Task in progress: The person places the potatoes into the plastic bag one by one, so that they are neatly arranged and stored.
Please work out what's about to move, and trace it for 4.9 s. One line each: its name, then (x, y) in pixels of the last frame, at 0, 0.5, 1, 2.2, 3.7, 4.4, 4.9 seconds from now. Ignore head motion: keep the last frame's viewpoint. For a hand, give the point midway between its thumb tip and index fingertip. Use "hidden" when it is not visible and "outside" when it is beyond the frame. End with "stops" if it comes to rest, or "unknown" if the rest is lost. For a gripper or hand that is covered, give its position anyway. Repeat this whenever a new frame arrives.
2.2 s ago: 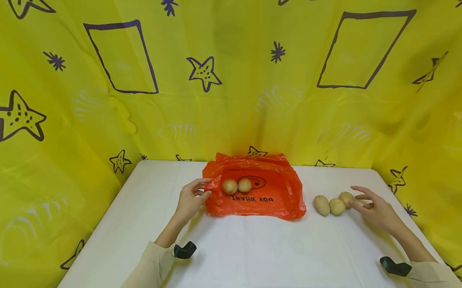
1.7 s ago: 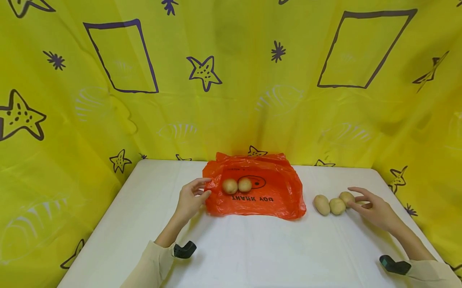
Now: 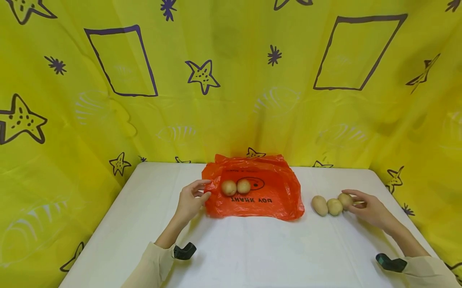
round yellow potato: (345, 201) (346, 200) (348, 199) (339, 197) (300, 201) (278, 198) (267, 194)
right hand: (347, 201) (348, 202) (349, 201) (341, 198) (302, 204) (279, 201) (269, 196)

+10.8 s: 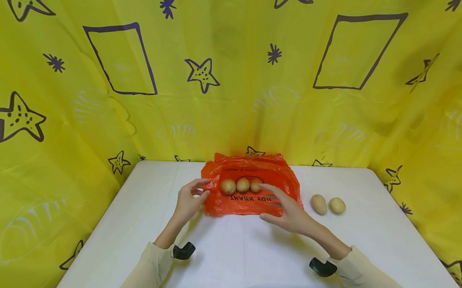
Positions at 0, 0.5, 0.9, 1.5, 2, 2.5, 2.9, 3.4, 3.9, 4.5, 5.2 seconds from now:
right hand: (263, 201) (279, 202) (298, 201) (318, 202) (321, 202) (321, 203) (318, 202) (317, 205) stops

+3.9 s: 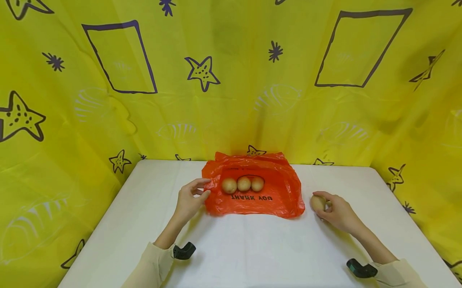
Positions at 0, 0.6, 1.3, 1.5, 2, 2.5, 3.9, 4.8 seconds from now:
oblong tan potato: (318, 204) (317, 205) (317, 205) (317, 205) (318, 204) (317, 204) (290, 201) (270, 198)
right hand: (318, 204) (317, 206) (317, 206) (318, 206) (319, 207) (318, 207) (292, 205) (272, 201)

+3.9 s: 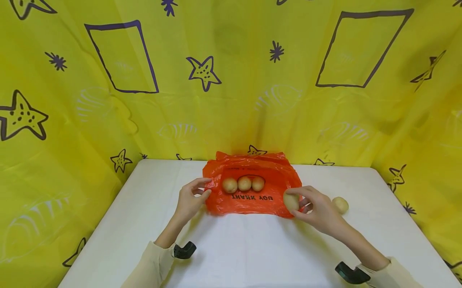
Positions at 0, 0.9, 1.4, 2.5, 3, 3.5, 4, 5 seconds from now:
oblong tan potato: (291, 201) (270, 198) (259, 195) (240, 200) (236, 202) stops
right hand: (293, 205) (272, 201) (260, 198) (240, 202) (236, 203) (234, 202) (234, 202) (238, 204)

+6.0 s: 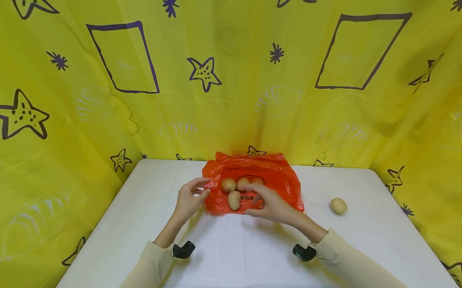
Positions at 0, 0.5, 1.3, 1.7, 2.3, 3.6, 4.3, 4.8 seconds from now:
right hand: (247, 201) (260, 200) (296, 198) (314, 198) (331, 198) (339, 205) stops

